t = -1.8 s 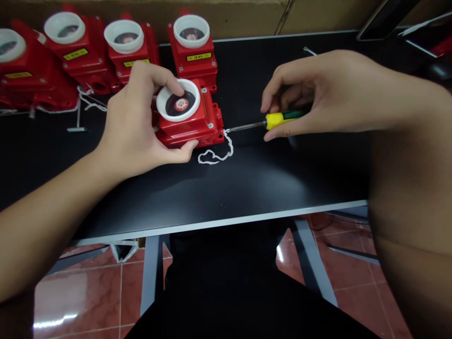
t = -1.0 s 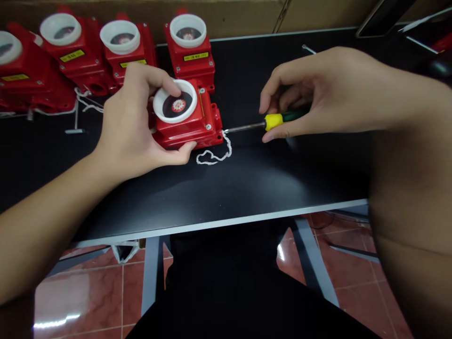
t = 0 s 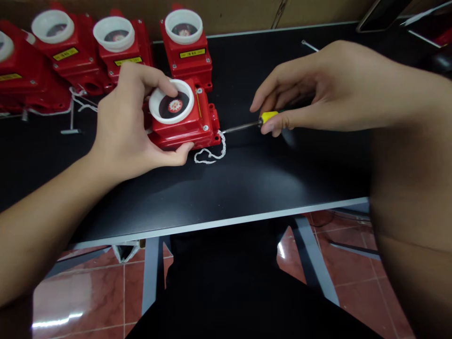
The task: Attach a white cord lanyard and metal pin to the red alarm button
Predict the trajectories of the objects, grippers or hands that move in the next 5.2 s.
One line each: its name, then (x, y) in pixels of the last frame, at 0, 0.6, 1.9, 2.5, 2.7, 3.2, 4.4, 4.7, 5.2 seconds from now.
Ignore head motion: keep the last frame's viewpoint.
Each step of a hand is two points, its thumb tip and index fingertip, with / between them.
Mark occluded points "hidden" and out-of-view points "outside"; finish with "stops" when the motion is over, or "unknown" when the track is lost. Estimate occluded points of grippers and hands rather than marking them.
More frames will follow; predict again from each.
green and yellow screwdriver: (269, 119) (271, 123) (267, 127) (269, 128) (269, 125) (268, 125) (267, 123) (266, 125) (283, 108)
left hand: (189, 153)/(174, 90) (185, 144)/(171, 92) (185, 145)/(175, 93) (192, 148)/(172, 89) (190, 149)/(172, 90) (191, 146)/(173, 89) (198, 149)/(175, 92) (197, 150)/(177, 93) (189, 143)/(171, 91)
right hand: (258, 133)/(255, 122) (255, 142)/(261, 124) (255, 130)/(247, 138) (254, 146)/(253, 134) (254, 142)/(250, 137) (253, 137)/(237, 141) (251, 134)/(245, 138) (253, 134)/(250, 139) (268, 125)/(271, 117)

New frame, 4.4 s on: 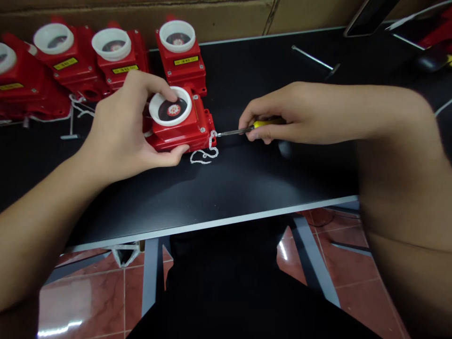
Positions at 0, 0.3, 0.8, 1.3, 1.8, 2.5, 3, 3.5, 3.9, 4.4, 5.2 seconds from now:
green and yellow screwdriver: (260, 125) (259, 127) (275, 110) (264, 112) stops
white cord lanyard: (206, 154) (206, 154) (206, 154) (205, 151) (205, 151) (197, 149) (190, 145) (190, 148) (189, 147) (192, 149) (192, 149)
T-shaped metal pin: (315, 59) (315, 59) (315, 59) (312, 58) (311, 57) (299, 14) (202, 146) (205, 155) (206, 154) (208, 159) (210, 161)
left hand: (194, 151)/(171, 97) (193, 152)/(172, 98) (185, 146)/(167, 96) (185, 160)/(196, 152) (197, 166)/(209, 162) (193, 163)/(195, 156) (196, 164)/(157, 151) (191, 161)/(161, 152) (192, 163)/(164, 152) (203, 154)/(166, 152) (207, 159)/(175, 133)
right hand: (245, 136)/(240, 140) (247, 136)/(245, 140) (262, 127)/(264, 119) (260, 94)/(259, 95) (311, 69)/(314, 66) (292, 55)/(279, 57) (220, 158)/(210, 165) (217, 168)/(206, 171) (218, 168)/(208, 173) (217, 170)/(211, 176) (218, 170)/(212, 175)

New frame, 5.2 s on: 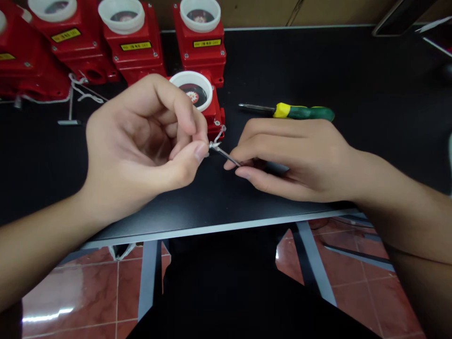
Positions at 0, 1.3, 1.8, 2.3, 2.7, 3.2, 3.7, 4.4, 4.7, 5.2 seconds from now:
white cord lanyard: (214, 145) (226, 161) (246, 150) (225, 142) (224, 136) (232, 148) (235, 146) (241, 153) (251, 158) (244, 160)
T-shaped metal pin: (232, 160) (247, 147) (252, 165) (250, 152) stops
left hand: (244, 160)/(198, 126) (231, 153)/(229, 147) (236, 189)/(241, 173) (231, 167)/(239, 162) (231, 158)/(242, 145) (238, 167)/(241, 163) (234, 165)/(234, 158) (233, 176)/(245, 177) (230, 173)/(232, 183) (221, 170)/(215, 189)
right hand: (238, 171)/(230, 176) (234, 158)/(233, 147) (236, 157)/(240, 161) (224, 148)/(227, 149) (236, 132)/(225, 125) (238, 166)/(239, 152) (239, 144)/(251, 140) (261, 129)/(250, 144) (251, 134)/(279, 160) (245, 186)/(274, 163)

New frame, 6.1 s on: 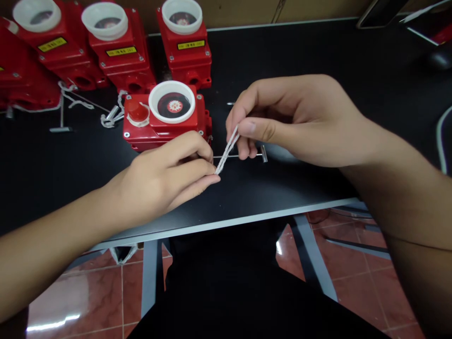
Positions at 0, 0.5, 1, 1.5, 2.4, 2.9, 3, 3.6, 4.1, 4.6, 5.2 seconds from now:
white cord lanyard: (227, 153) (228, 154) (220, 153) (224, 154) (221, 169) (217, 165) (217, 163) (218, 162) (213, 154) stops
left hand: (213, 181)/(212, 179) (214, 182)/(222, 183) (212, 174)/(210, 172) (226, 183)/(232, 169) (211, 174)/(218, 180) (216, 173)/(218, 172) (218, 171)/(220, 171) (214, 167)/(215, 170) (212, 162)/(211, 172) (217, 163)/(218, 165) (215, 164)/(215, 160)
right hand: (218, 143)/(236, 141) (215, 160)/(240, 138) (220, 130)/(220, 140) (208, 134)/(229, 139) (221, 152)/(225, 168) (213, 165)/(222, 174) (213, 167)/(223, 171) (209, 176)/(225, 165) (208, 179)/(221, 170) (209, 182)/(221, 165) (201, 173)/(220, 166)

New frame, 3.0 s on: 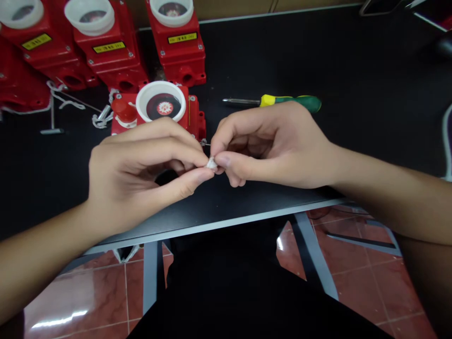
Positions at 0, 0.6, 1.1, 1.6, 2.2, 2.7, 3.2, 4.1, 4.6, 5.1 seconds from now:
white cord lanyard: (211, 164) (212, 163) (207, 154) (209, 156) (205, 156) (207, 157) (208, 160) (214, 161) (215, 163) (219, 160)
left hand: (213, 172)/(215, 172) (210, 168)/(210, 171) (207, 163)/(206, 173) (212, 164)/(212, 166) (210, 164)/(209, 161) (217, 176)/(206, 169) (219, 181)/(213, 174) (217, 170)/(215, 173) (222, 178)/(215, 180) (225, 180)/(209, 180)
right hand: (207, 168)/(218, 172) (203, 177)/(219, 166) (201, 181)/(215, 172) (203, 185)/(215, 166) (194, 175)/(215, 168) (201, 180)/(224, 175) (206, 160)/(214, 171) (221, 164)/(228, 167) (213, 162)/(231, 167) (223, 163)/(236, 156)

